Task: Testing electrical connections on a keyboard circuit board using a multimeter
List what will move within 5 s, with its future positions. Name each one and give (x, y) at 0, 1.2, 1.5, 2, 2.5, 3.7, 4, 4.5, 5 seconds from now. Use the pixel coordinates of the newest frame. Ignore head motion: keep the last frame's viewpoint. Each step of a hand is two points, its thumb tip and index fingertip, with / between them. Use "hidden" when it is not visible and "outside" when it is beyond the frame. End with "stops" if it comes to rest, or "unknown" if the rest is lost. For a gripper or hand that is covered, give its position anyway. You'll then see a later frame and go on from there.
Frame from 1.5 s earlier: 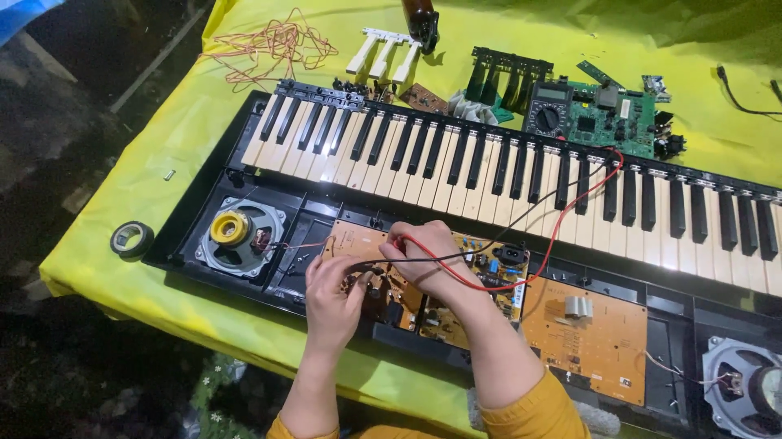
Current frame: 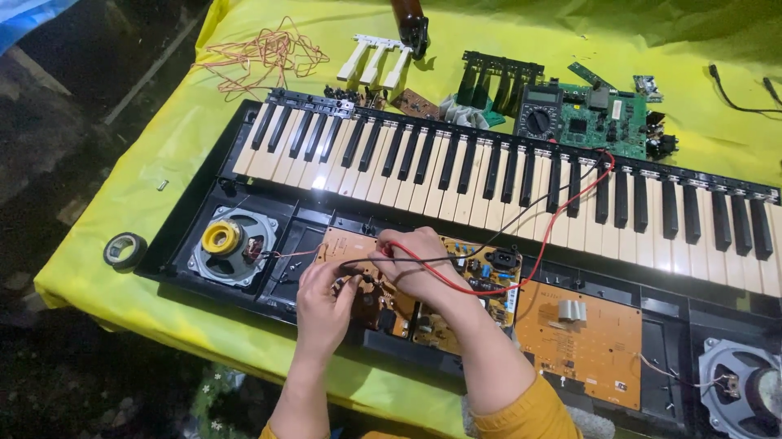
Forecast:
right hand: (372, 255)/(380, 257) (372, 252)/(383, 256) (373, 257)/(379, 258) (372, 257)/(378, 257) (375, 257)/(380, 256) (378, 256)/(383, 256) (376, 257)/(382, 258) (387, 248)/(391, 252) (384, 255)/(390, 256)

